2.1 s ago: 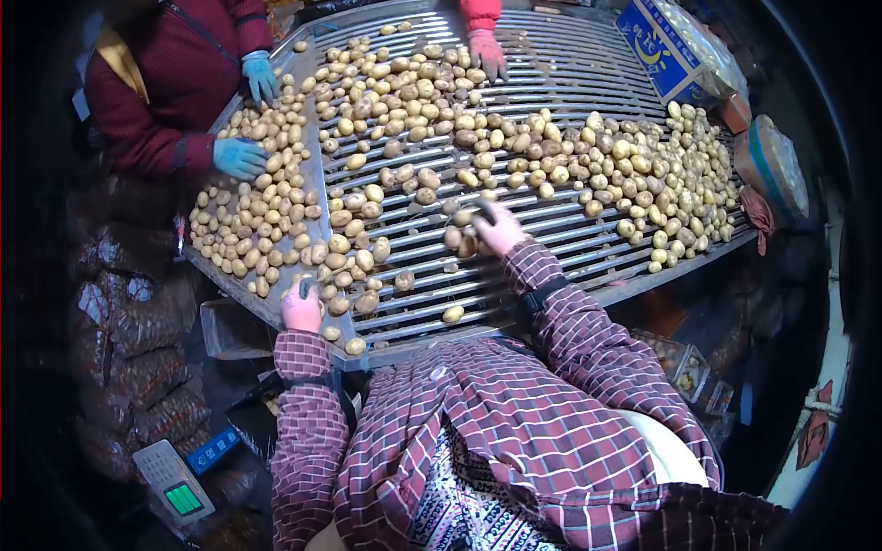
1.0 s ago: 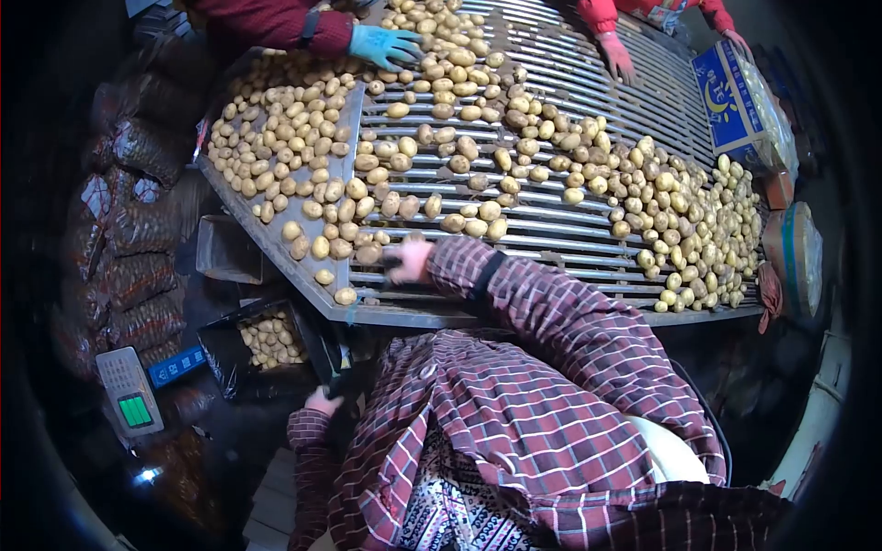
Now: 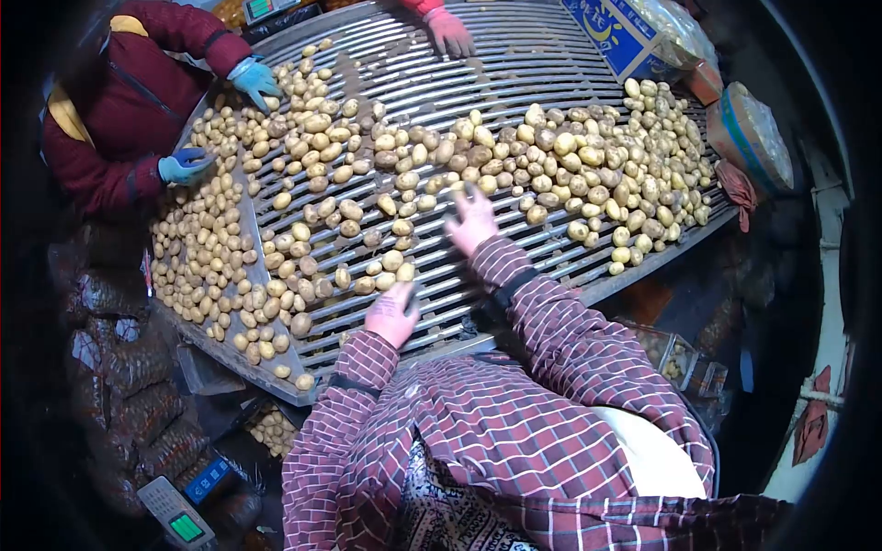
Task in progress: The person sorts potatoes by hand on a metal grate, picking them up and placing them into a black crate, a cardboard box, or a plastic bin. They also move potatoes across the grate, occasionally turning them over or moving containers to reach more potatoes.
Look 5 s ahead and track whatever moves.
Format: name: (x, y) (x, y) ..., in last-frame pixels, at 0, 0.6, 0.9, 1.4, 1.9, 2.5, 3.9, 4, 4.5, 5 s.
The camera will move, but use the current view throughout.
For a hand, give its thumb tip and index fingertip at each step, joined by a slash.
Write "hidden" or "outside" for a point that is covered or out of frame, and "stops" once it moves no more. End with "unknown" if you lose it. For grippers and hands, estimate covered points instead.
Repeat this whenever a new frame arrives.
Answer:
handful of three potatoes: hidden hidden hidden hidden hidden (445, 312) (425, 360) (424, 363) (413, 358) (398, 365)
handful of large potatoes: hidden hidden hidden hidden hidden hidden (411, 172) (385, 157) (447, 188) (367, 172)
left hand: (417, 306)/(412, 283) (381, 256)/(370, 230) (382, 248)/(372, 229) (421, 300)/(418, 276) (420, 327)/(401, 307) (451, 298)/(449, 293) (396, 337)/(427, 327) (392, 342)/(423, 331) (397, 341)/(413, 333) (371, 345)/(393, 335)
right hand: (449, 219)/(453, 191) (470, 133)/(480, 108) (438, 160)/(439, 141) (490, 233)/(489, 220) (494, 201)/(492, 191) (508, 249)/(495, 228) (412, 186)/(411, 162) (389, 170)/(382, 147) (445, 193)/(428, 178) (375, 181)/(363, 171)

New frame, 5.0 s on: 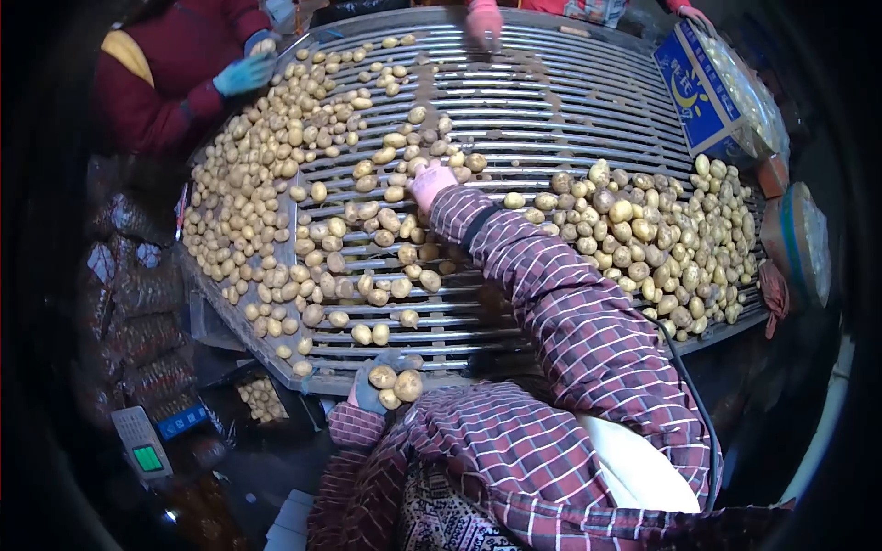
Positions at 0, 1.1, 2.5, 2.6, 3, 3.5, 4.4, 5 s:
handful of three potatoes: (394, 386) (312, 393) (290, 472) (289, 468) hidden hidden hidden hidden
handful of large potatoes: (418, 186) (364, 268) hidden hidden hidden hidden hidden hidden
left hand: (374, 359)/(398, 357) (287, 376)/(302, 362) (270, 476)/(275, 457) (267, 470)/(273, 454) (267, 418)/(263, 412) (379, 376)/(386, 350) (284, 304)/(273, 287) (237, 339)/(244, 327)
right hand: (424, 198)/(414, 184) (369, 242)/(349, 247) (257, 395)/(261, 393) (258, 395)/(262, 394) (290, 371)/(291, 370) (489, 313)/(524, 290) (449, 253)/(463, 237) (292, 301)/(286, 283)

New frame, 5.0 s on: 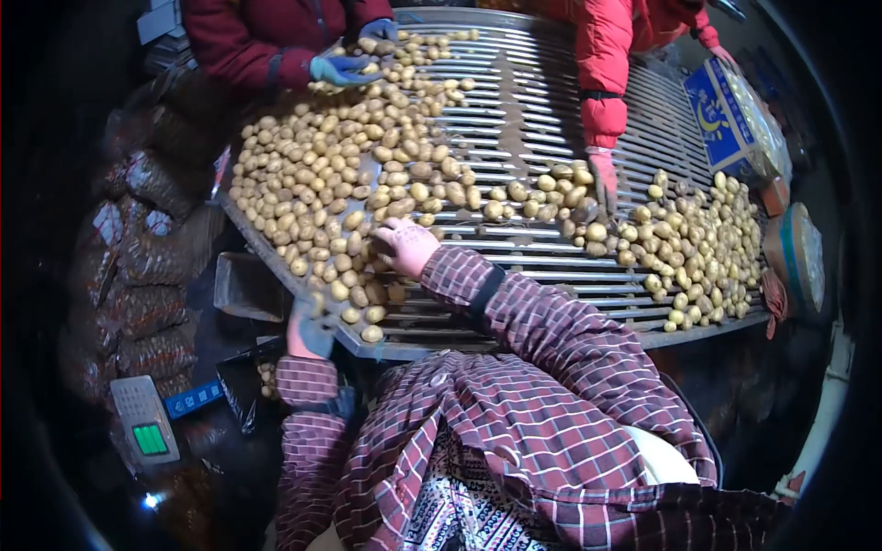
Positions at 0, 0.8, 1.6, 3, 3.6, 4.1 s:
oval tan potato: hidden (403, 291) (366, 302) hidden hidden hidden
large oblong yellow potato: hidden hidden hidden (560, 284) (652, 420) hidden
dirty brown potato: hidden hidden hidden (439, 295) (420, 266) (467, 292)
left hand: (307, 297)/(313, 285) (404, 305)/(408, 293) (372, 322)/(355, 293) (434, 305)/(442, 276) (439, 283)/(436, 268) (454, 301)/(461, 265)
right hand: (383, 257)/(377, 238) (392, 278)/(395, 270) (414, 291)/(407, 285) (572, 297)/(555, 264) (661, 424)/(661, 413) (661, 350)/(658, 343)

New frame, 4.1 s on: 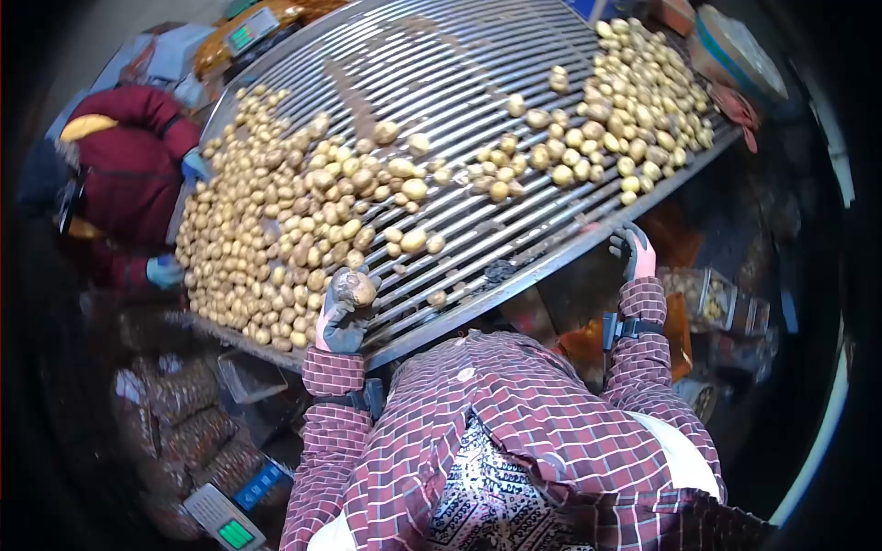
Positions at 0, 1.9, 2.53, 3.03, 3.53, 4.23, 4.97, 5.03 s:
yellow and brown potato handful: hidden hidden hidden hidden hidden (434, 300) (415, 324) (412, 326)
left hand: (343, 306)/(345, 270) (494, 315)/(483, 285) (410, 341)/(400, 318) (376, 341)/(363, 323) (426, 292)/(432, 280) (411, 299)/(431, 283) (386, 313)/(409, 294) (384, 314)/(408, 296)
right hand: (629, 230)/(625, 223) (662, 391)/(656, 388) (548, 225)/(550, 209) (479, 196)/(483, 182) (421, 193)/(409, 175) (445, 280)/(419, 255) (526, 145)/(527, 127) (540, 131)/(547, 110)

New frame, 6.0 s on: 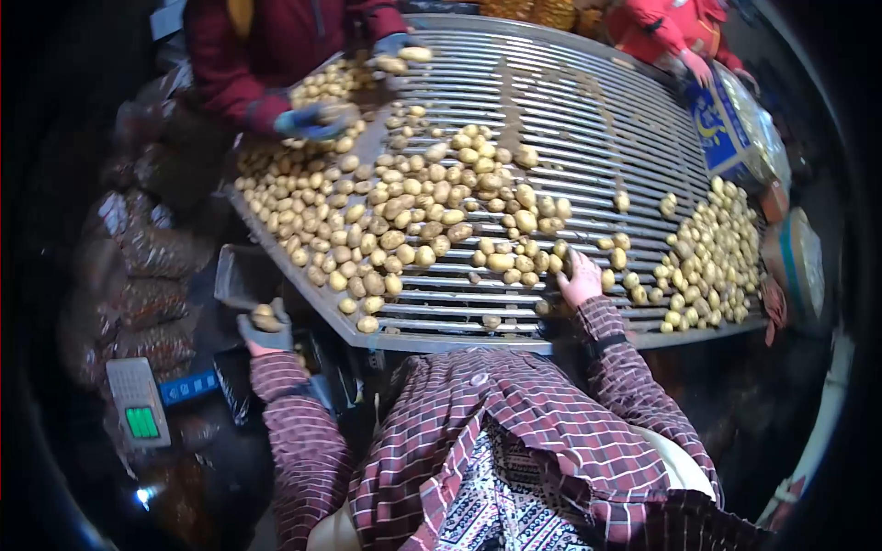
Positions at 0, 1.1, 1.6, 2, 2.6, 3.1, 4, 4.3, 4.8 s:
handful of large potatoes: (526, 157) (526, 157) (526, 156) (552, 176) (622, 267) (611, 232) (428, 288) (308, 358) hidden
pair of yellow potatoes: hidden hidden hidden hidden (536, 234) (486, 225) (290, 389) (274, 422) hidden
left hand: (249, 312)/(259, 307) (510, 218)/(513, 197) (478, 245)/(474, 216) (516, 240)/(516, 210) (532, 245)/(543, 226) (462, 205)/(494, 211) (269, 398)/(281, 378) (256, 429)/(268, 416) (279, 339)/(270, 332)
right hand: (558, 274)/(569, 248) (567, 227)/(571, 215) (540, 155)/(541, 150) (555, 173)/(548, 165) (637, 260)/(618, 251) (606, 236)/(619, 228) (431, 267)/(417, 282) (295, 359)/(298, 366) (423, 303)/(410, 303)

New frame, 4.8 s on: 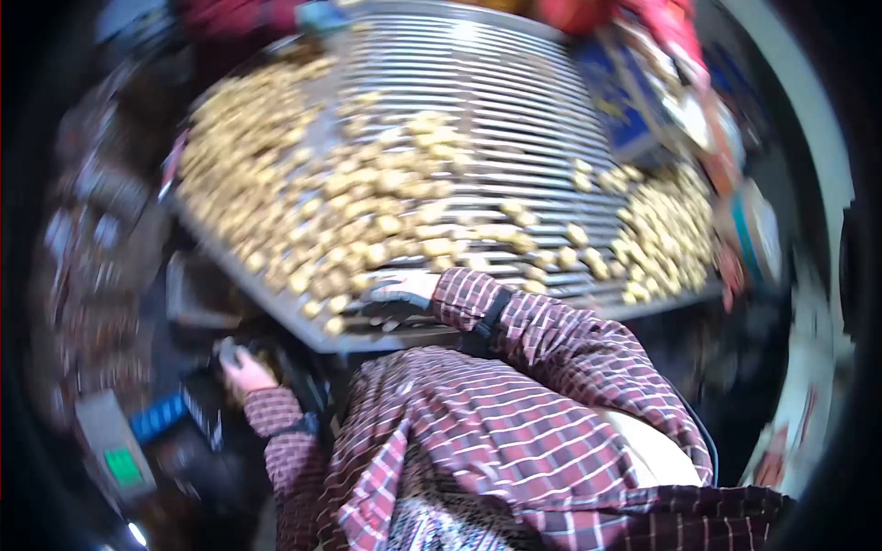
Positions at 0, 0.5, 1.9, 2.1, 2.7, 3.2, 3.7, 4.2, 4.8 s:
handful of yellow potatoes: hidden (468, 261) (467, 292) (443, 293) (329, 330) (263, 387) hidden hidden hidden
yellow potato: hidden hidden (494, 209) (500, 205) (386, 280) hidden hidden hidden hidden
small tan potato: hidden hidden hidden hidden hidden hidden (334, 276) (219, 304) hidden
left hand: (244, 349)/(233, 341) (466, 257)/(471, 252) (455, 271)/(474, 272) (422, 272)/(448, 271) (293, 325)/(322, 302) (252, 383)/(240, 376) (335, 273)/(331, 256) (210, 300)/(217, 295) (328, 272)/(339, 264)
right hand: (383, 302)/(370, 301) (554, 264)/(563, 255) (499, 219)/(492, 197) (506, 201)/(489, 190) (377, 283)/(370, 280) (328, 296)/(321, 288) (419, 233)/(417, 209) (414, 259)/(412, 244) (401, 199)/(402, 185)

